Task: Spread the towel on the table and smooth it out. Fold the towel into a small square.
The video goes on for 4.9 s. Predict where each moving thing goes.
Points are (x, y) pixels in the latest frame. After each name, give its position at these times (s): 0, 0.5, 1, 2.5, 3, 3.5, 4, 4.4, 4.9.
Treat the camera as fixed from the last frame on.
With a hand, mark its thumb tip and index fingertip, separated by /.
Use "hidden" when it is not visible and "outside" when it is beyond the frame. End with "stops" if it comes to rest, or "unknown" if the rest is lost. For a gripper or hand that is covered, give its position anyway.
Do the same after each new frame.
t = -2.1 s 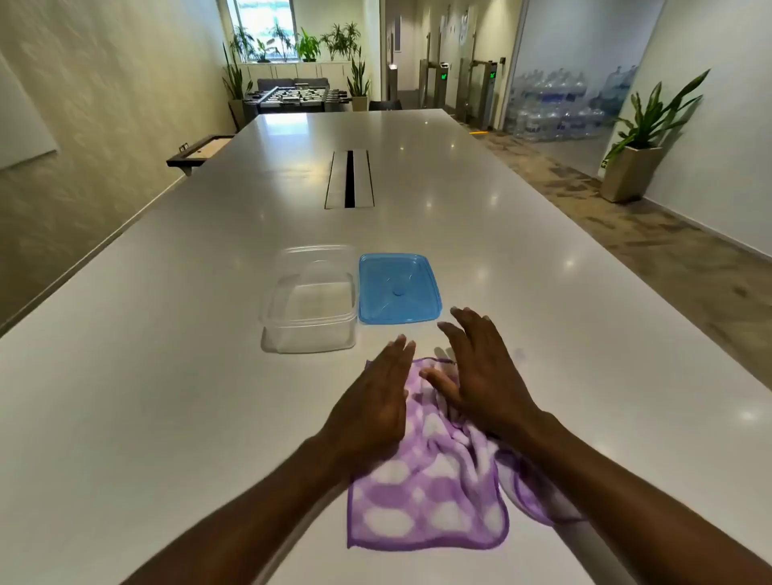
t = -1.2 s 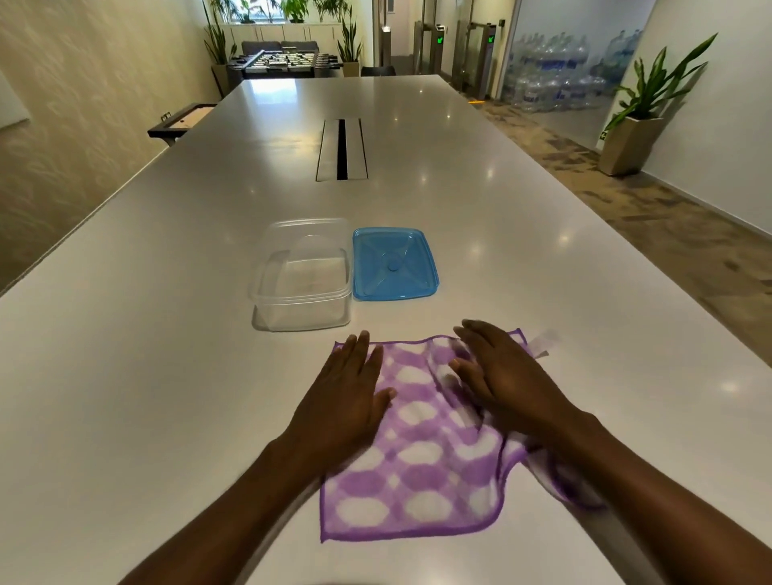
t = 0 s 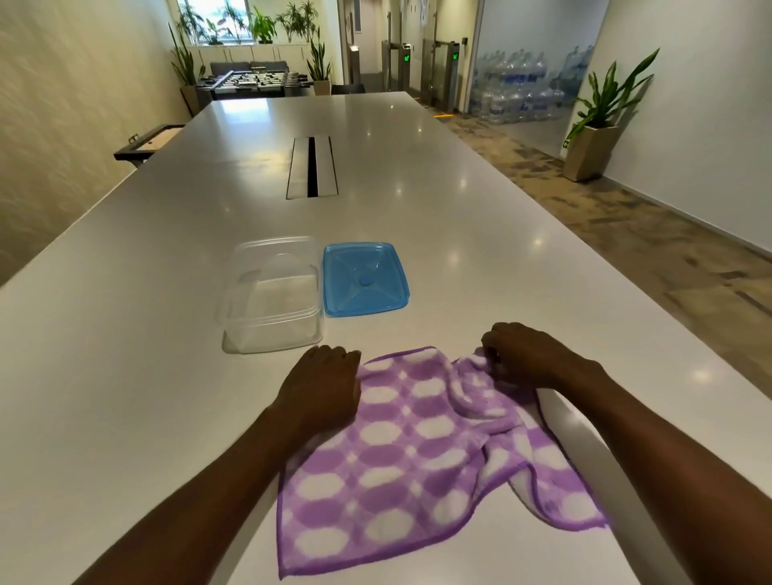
purple and white patterned towel: (422, 452) (409, 282) (377, 431) (379, 416) (381, 425) (376, 427) (388, 417) (388, 397) (388, 395)
left hand: (357, 378)/(356, 357) (239, 272)/(225, 259) (298, 541)/(278, 483) (362, 446)/(327, 398) (305, 471)/(263, 412) (272, 549)/(292, 560) (219, 432)/(220, 432) (257, 379)/(246, 372) (362, 378)/(361, 343)
right hand: (491, 365)/(496, 362) (618, 224)/(619, 218) (532, 457)/(520, 435) (378, 462)/(375, 410) (516, 396)/(515, 356) (540, 444)/(539, 440) (521, 355)/(523, 365) (483, 338)/(487, 337) (364, 387)/(368, 350)

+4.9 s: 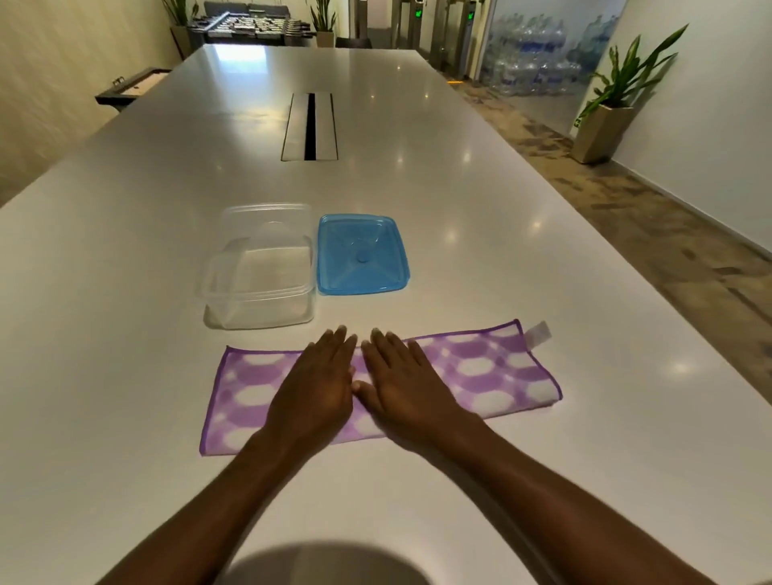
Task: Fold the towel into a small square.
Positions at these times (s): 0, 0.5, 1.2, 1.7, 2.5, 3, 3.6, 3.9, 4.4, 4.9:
purple and white patterned towel: (380, 386) (376, 393) (388, 389) (340, 397) (289, 405) (315, 397) (314, 402) (305, 396) (261, 378) (261, 393)
left hand: (353, 365)/(354, 327) (276, 404)/(250, 352) (271, 408)/(252, 363) (268, 411)/(225, 350) (215, 386)/(218, 325) (322, 392)/(309, 343) (309, 407)/(301, 358) (305, 402)/(275, 342) (281, 385)/(267, 359) (247, 358)/(253, 352)
right hand: (355, 376)/(362, 336) (478, 361)/(490, 323) (514, 382)/(544, 397) (395, 337)/(394, 294) (305, 345)/(314, 305) (325, 388)/(338, 339) (369, 401)/(402, 391) (357, 380)/(367, 356) (237, 373)/(249, 340) (243, 383)/(229, 392)

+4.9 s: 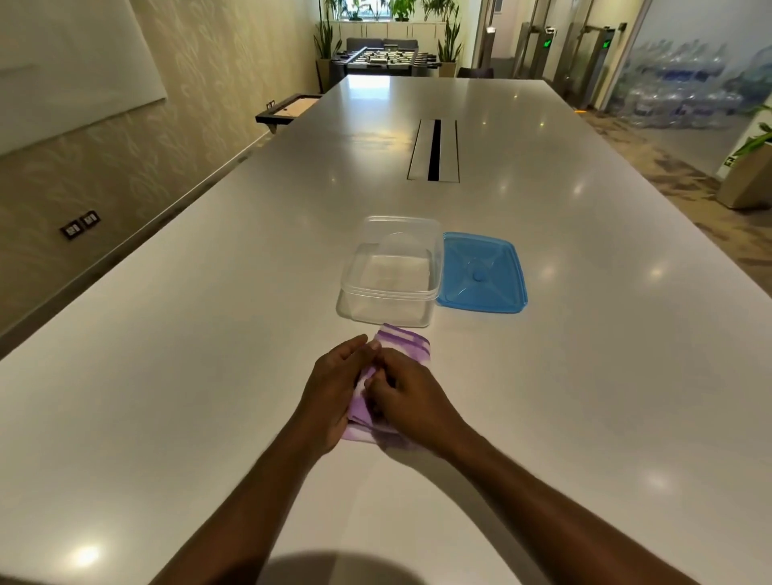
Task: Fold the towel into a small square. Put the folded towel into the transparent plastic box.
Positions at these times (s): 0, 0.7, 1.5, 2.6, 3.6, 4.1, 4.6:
purple and white patterned towel: (386, 380) (375, 388) (389, 393) (404, 264) (398, 290) (400, 273) (396, 270)
left hand: (384, 346)/(379, 343) (359, 359)/(351, 332) (388, 391)/(382, 345) (402, 265)/(362, 210) (399, 276)/(395, 253) (395, 242)/(399, 243) (429, 288)/(434, 278)
right hand: (374, 367)/(361, 372) (353, 395)/(371, 342) (389, 403)/(393, 356) (422, 275)/(437, 275) (398, 266)/(402, 258) (448, 219)/(459, 228) (520, 305)/(529, 310)

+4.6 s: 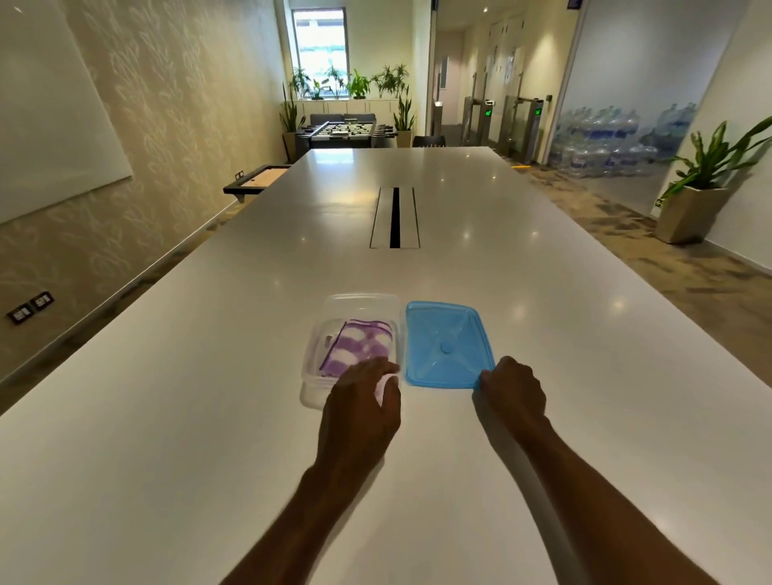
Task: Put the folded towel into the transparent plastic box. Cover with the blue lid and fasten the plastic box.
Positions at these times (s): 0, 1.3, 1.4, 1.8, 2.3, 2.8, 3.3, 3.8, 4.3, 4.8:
blue plastic lid: (446, 345) (467, 392) (467, 390) (474, 315) (367, 312) (349, 322) (353, 334) stops
transparent plastic box: (352, 345) (352, 345) (352, 345) (352, 345) (352, 345) (352, 345) (352, 345) (351, 366) (351, 362) (351, 358)
left hand: (391, 378)/(395, 366) (458, 443)/(450, 421) (461, 446)/(462, 419) (445, 356)/(444, 333) (345, 337)/(326, 325) (297, 345)/(295, 335) (301, 361)/(307, 350) (307, 356)/(306, 347) (315, 327)/(316, 349) (327, 286)/(329, 309)
right hand: (488, 375)/(498, 379) (517, 426)/(512, 434) (519, 424)/(515, 431) (532, 338)/(519, 350) (406, 334)/(407, 330) (393, 331)/(397, 332) (398, 335)/(400, 348) (402, 339)/(392, 339) (400, 342)/(388, 349) (398, 341)/(386, 348)

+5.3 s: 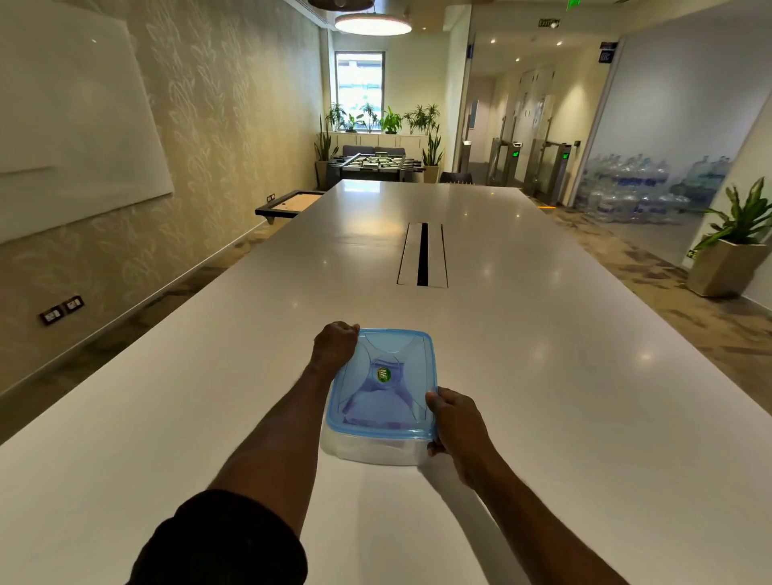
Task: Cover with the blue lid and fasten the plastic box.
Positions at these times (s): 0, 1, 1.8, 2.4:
left hand: (355, 326)/(353, 344) (354, 326)/(356, 335) (354, 327)/(355, 344) (376, 351)/(370, 336)
right hand: (429, 394)/(414, 400) (425, 328)/(419, 346) (426, 332)/(421, 353) (392, 363)/(412, 343)

